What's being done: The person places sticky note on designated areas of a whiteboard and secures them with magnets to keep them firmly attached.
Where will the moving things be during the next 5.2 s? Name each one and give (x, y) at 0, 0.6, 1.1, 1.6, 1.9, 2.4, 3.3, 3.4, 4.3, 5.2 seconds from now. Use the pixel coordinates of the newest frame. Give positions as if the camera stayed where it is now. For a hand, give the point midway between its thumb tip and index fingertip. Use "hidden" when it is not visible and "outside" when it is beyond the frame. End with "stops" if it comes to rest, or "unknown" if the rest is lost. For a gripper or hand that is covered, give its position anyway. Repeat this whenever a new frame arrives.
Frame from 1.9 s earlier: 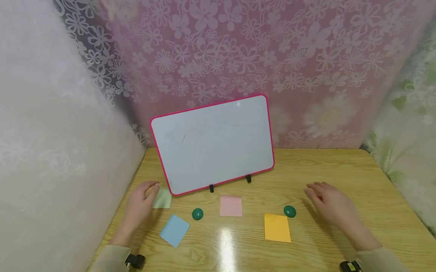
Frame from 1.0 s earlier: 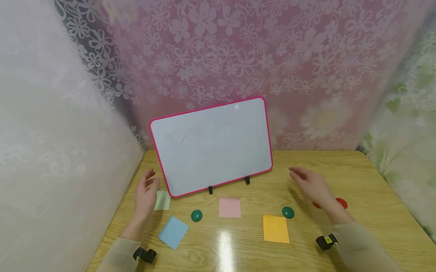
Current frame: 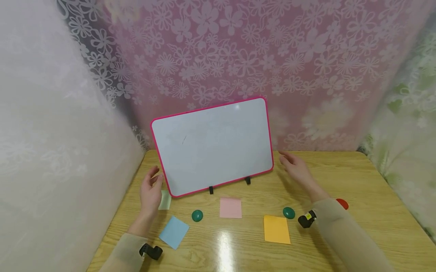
pink-framed whiteboard on stand: (214, 147) (214, 147) (214, 147) (214, 147) (214, 147) (215, 147) (219, 148) (220, 148) (229, 146) (236, 146)
left hand: (165, 170) (169, 171) (172, 173) (171, 174) (172, 174) (172, 174) (174, 172) (175, 171) (182, 167) (187, 164)
right hand: (283, 154) (279, 147) (276, 147) (276, 149) (276, 149) (277, 151) (281, 155) (282, 155) (291, 158) (297, 161)

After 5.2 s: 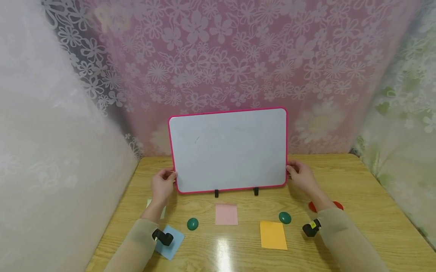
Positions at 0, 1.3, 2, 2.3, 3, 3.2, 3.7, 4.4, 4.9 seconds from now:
pink-framed whiteboard on stand: (230, 151) (237, 150) stops
left hand: (181, 170) (188, 166) (189, 165) (189, 164) (189, 165) (190, 166) (186, 167) (182, 178) (182, 189)
right hand: (290, 165) (298, 167) (299, 168) (299, 167) (299, 168) (299, 168) (304, 169) (309, 178) (315, 182)

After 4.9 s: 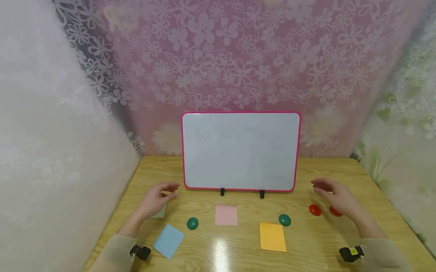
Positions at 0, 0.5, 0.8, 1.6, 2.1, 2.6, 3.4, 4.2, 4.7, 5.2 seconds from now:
left hand: (183, 189) (183, 203) (184, 213) (184, 226) (183, 229) stops
right hand: (315, 185) (322, 190) (327, 194) (335, 206) (337, 209) stops

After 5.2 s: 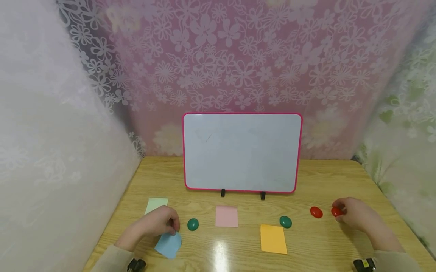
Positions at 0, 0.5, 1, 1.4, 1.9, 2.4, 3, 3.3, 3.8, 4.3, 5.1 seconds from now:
blue sticky note: (169, 243) (172, 243) (174, 242) (175, 241) (174, 240) (173, 240) (172, 240) (172, 239) (174, 236) (174, 235) (175, 229)
left hand: (181, 232) (182, 231) (183, 230) (184, 229) (184, 227) (183, 227) (183, 226) (183, 225) (182, 223) (182, 222) (182, 217)

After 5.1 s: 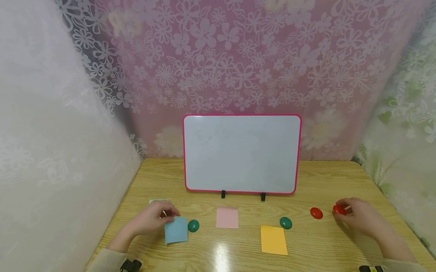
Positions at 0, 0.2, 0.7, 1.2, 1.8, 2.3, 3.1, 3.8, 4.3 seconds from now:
blue sticky note: (176, 230) (177, 229) (180, 221) (186, 211) (190, 207) (194, 204) (198, 199) (202, 194) (204, 187)
round red magnet: (339, 210) (338, 209) (334, 207) (329, 206) (322, 203) (316, 201) (306, 198) (292, 193) (278, 187)
left hand: (182, 218) (183, 217) (184, 211) (188, 204) (193, 201) (196, 196) (200, 191) (203, 186) (205, 179)
right hand: (338, 209) (337, 209) (331, 207) (327, 206) (322, 205) (316, 202) (305, 200) (293, 194) (278, 189)

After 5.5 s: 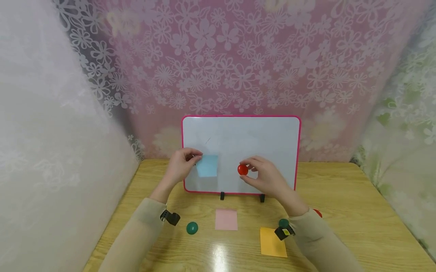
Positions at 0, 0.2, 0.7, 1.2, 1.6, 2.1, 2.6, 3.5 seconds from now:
blue sticky note: (207, 165) (207, 162) (209, 153) (210, 147) (209, 143) (209, 141) stops
round red magnet: (243, 169) (239, 166) (229, 156) (224, 146) (219, 141) (217, 136) (215, 133) (212, 132)
left hand: (207, 156) (207, 153) (210, 143) (211, 137) (210, 134) (211, 130) (209, 128) (210, 127)
right hand: (245, 172) (241, 168) (232, 157) (226, 148) (222, 143) (220, 138) (218, 134) (216, 132)

